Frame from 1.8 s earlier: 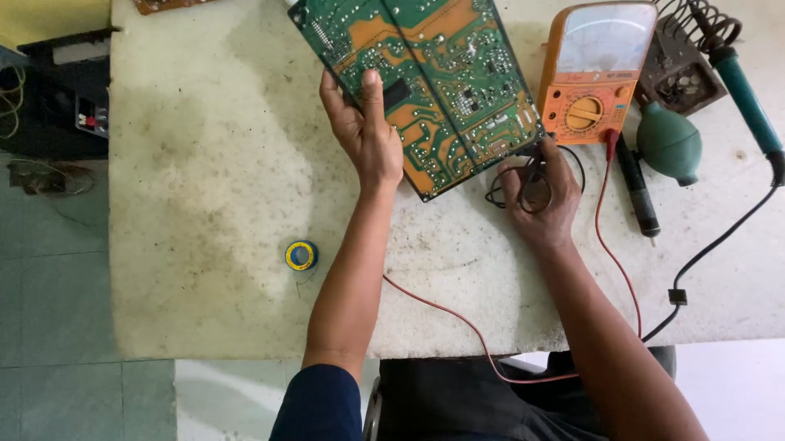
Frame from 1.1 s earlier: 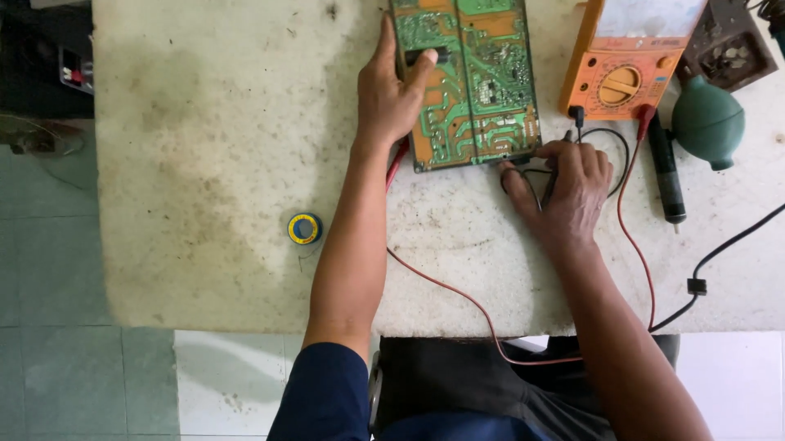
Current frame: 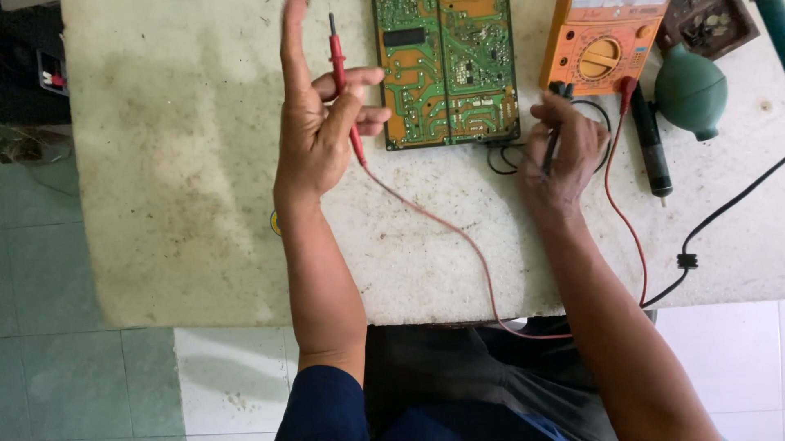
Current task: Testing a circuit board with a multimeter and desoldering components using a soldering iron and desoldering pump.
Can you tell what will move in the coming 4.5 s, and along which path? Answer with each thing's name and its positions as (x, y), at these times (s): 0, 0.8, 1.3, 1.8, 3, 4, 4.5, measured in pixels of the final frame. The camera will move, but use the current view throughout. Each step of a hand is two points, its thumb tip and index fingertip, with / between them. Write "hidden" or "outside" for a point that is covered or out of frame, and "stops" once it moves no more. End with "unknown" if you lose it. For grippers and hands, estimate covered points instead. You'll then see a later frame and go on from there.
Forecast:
red multimeter probe: (343, 96) (364, 113) (388, 126) stops
black multimeter probe: (553, 137) (545, 139) (540, 134) stops
left hand: (355, 77)/(288, 12) (400, 98)/(411, 73) (420, 123)/(425, 112) stops
right hand: (545, 129)/(543, 100) (534, 123)/(543, 129) (533, 128)/(540, 125) stops

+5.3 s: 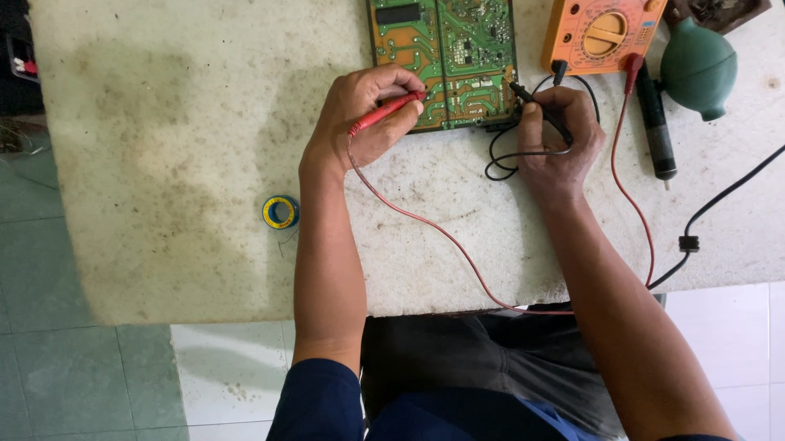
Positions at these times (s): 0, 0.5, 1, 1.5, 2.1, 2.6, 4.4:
red multimeter probe: (388, 110) (382, 109) (338, 108) stops
black multimeter probe: (541, 113) (544, 114) (557, 149) stops
black desoldering pump: (655, 124) (655, 124) (655, 124) (663, 150) (262, 53) (287, 51) (401, 87)
teal soldering iron: outside outside outside outside outside hidden (585, 160)
left hand: (418, 108)/(425, 99) (413, 107)/(422, 96) (286, 86)/(317, 50) (435, 95)/(432, 61) (232, 26)/outside (263, 34)/(282, 3) (360, 51)/(346, 83)
right hand: (536, 107)/(540, 105) (537, 107)/(541, 105) (639, 152)/(621, 124) (675, 231)/(695, 184) outside outside (573, 156)/(567, 131)

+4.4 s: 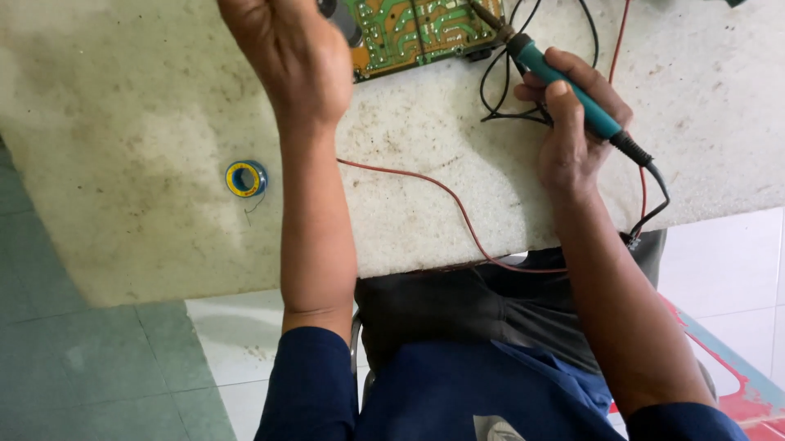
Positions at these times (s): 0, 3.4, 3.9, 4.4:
teal soldering iron: (562, 86) (553, 92) (526, 119) (524, 120)
right hand: (555, 84)/(549, 54) (541, 88)/(535, 58) (514, 118)/(508, 88) (511, 113)/(506, 84)

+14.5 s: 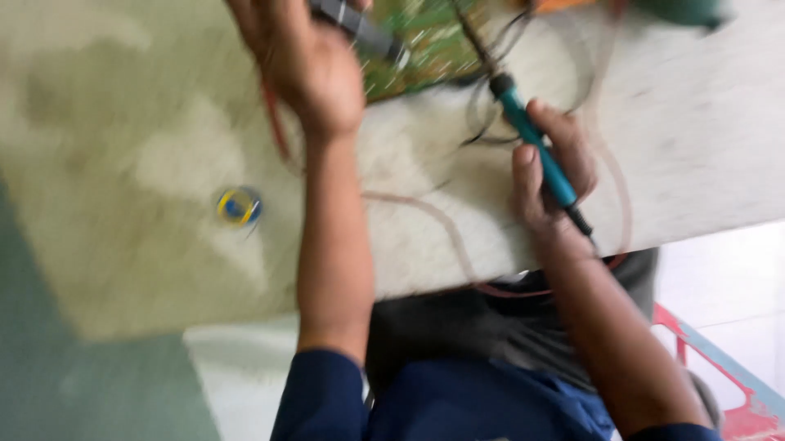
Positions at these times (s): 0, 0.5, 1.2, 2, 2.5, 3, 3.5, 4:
green circuit board: (423, 34) (423, 34) (423, 34) (423, 34) (423, 34) (423, 34) (423, 34) outside
black desoldering pump: (350, 22) outside outside (730, 33) (649, 92) (636, 66) stops
teal soldering iron: (535, 141) outside outside outside outside outside outside (630, 111)
left hand: outside (478, 13)/outside outside outside (366, 18)/outside (261, 28)/outside (339, 9)/outside outside
right hand: (528, 146)/(536, 107) outside outside (683, 155)/(669, 112) (640, 146)/(664, 127) (697, 113)/(700, 90) outside (642, 119)/(644, 86)

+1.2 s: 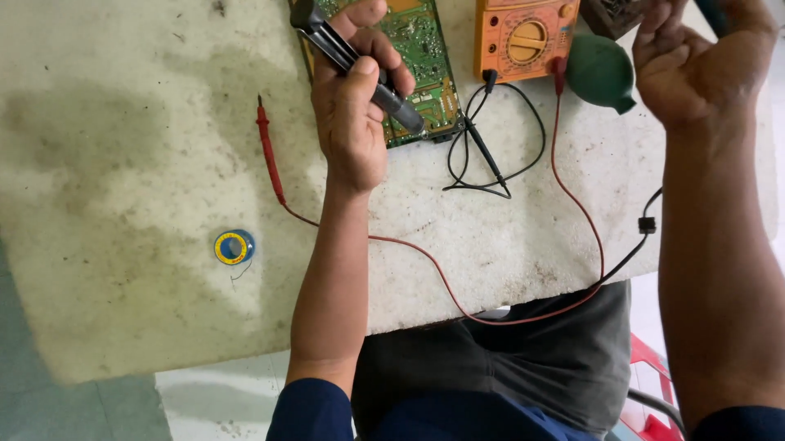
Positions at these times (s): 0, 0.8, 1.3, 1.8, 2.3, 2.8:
green circuit board: (402, 51) (402, 51) (402, 51) (402, 51) (402, 51) (374, 63)
black desoldering pump: (358, 69) (591, 127) (581, 150) (562, 135) stops
teal soldering iron: (714, 15) (694, 23) (694, 23) (694, 23) outside (579, 162)
left hand: (366, 64)/(381, 17) (425, 75)/(396, 10) (357, 82)/(293, 40) (266, 88)/(245, 66) (334, 74)/(293, 53) (333, 55)/(312, 40)
right hand: outside (623, 198)/(609, 163) (595, 190)/(613, 174) (634, 164)/(635, 145) outside/(742, 4) (591, 168)/(589, 141)

